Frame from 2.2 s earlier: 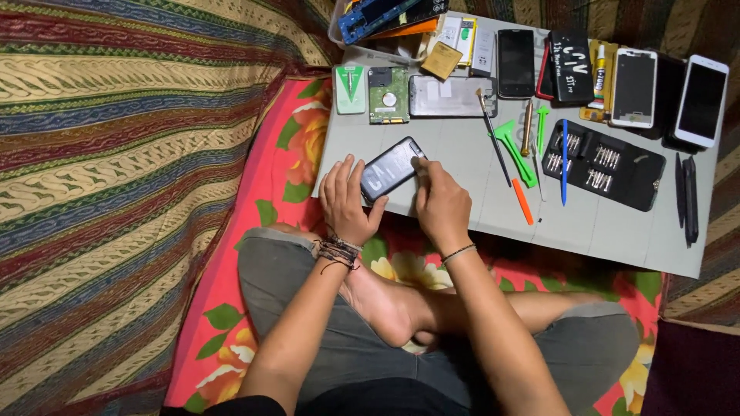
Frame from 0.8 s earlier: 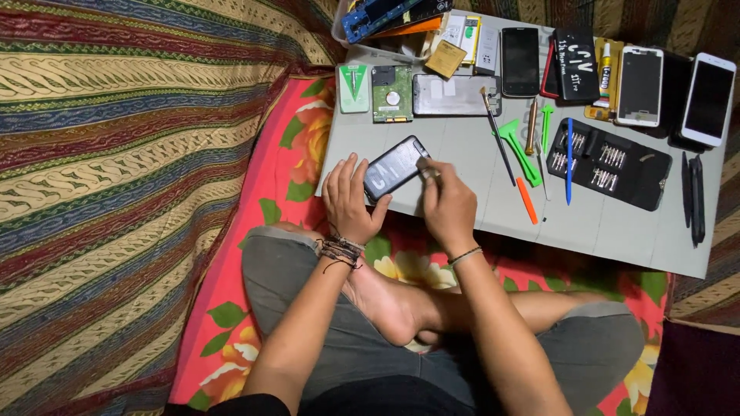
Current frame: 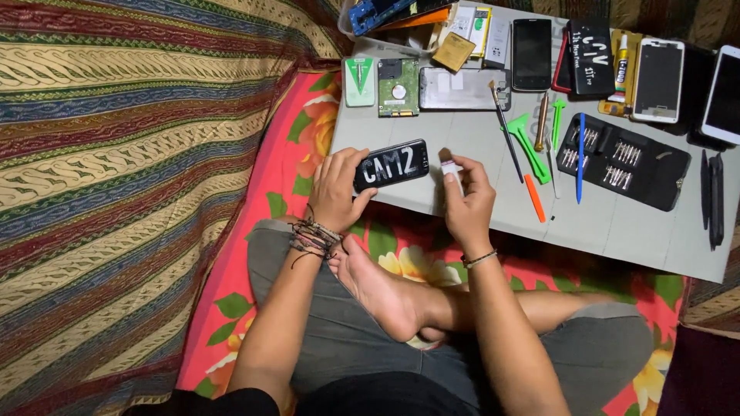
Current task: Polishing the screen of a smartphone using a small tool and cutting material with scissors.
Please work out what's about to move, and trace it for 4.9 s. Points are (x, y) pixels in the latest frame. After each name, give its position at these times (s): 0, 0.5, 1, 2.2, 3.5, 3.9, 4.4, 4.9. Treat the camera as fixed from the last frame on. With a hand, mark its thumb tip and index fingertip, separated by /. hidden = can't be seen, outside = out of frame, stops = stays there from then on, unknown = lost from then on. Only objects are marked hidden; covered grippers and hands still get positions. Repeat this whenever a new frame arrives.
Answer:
small thin metal blade tool: (449, 168) (428, 177) (426, 174) (423, 171) (425, 171) (412, 176) (423, 173) (424, 172)
left hand: (376, 190)/(368, 149) (379, 180)/(381, 136) stops
right hand: (452, 174)/(452, 159) (443, 187)/(436, 169) (439, 183)/(437, 178) (439, 179)/(432, 174) (443, 180)/(434, 172) (430, 184)/(421, 176) (438, 182)/(431, 174) (443, 181)/(433, 173)

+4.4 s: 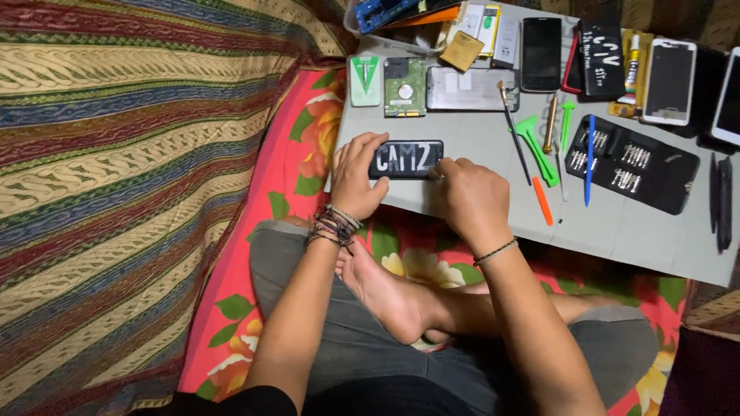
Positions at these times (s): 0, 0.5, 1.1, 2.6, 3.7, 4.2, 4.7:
right hand: (451, 183)/(443, 175) (456, 183)/(446, 175) (451, 178)/(444, 174) (445, 182)/(441, 175) (446, 185)/(442, 179) (444, 185)/(441, 178) (439, 195)/(434, 176)

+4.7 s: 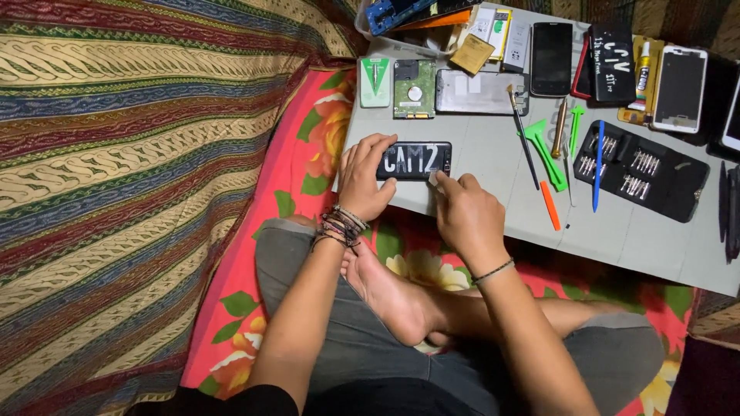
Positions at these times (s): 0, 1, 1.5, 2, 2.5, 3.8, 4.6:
small thin metal blade tool: (436, 180) (431, 180) (431, 178) (431, 177) (429, 173) (429, 167) (441, 162)
right hand: (446, 196)/(441, 178) (441, 198)/(436, 181) (439, 196)/(436, 177) (440, 193)/(436, 175) (439, 190)/(436, 172) (435, 183)/(432, 164) (445, 180)/(447, 154)

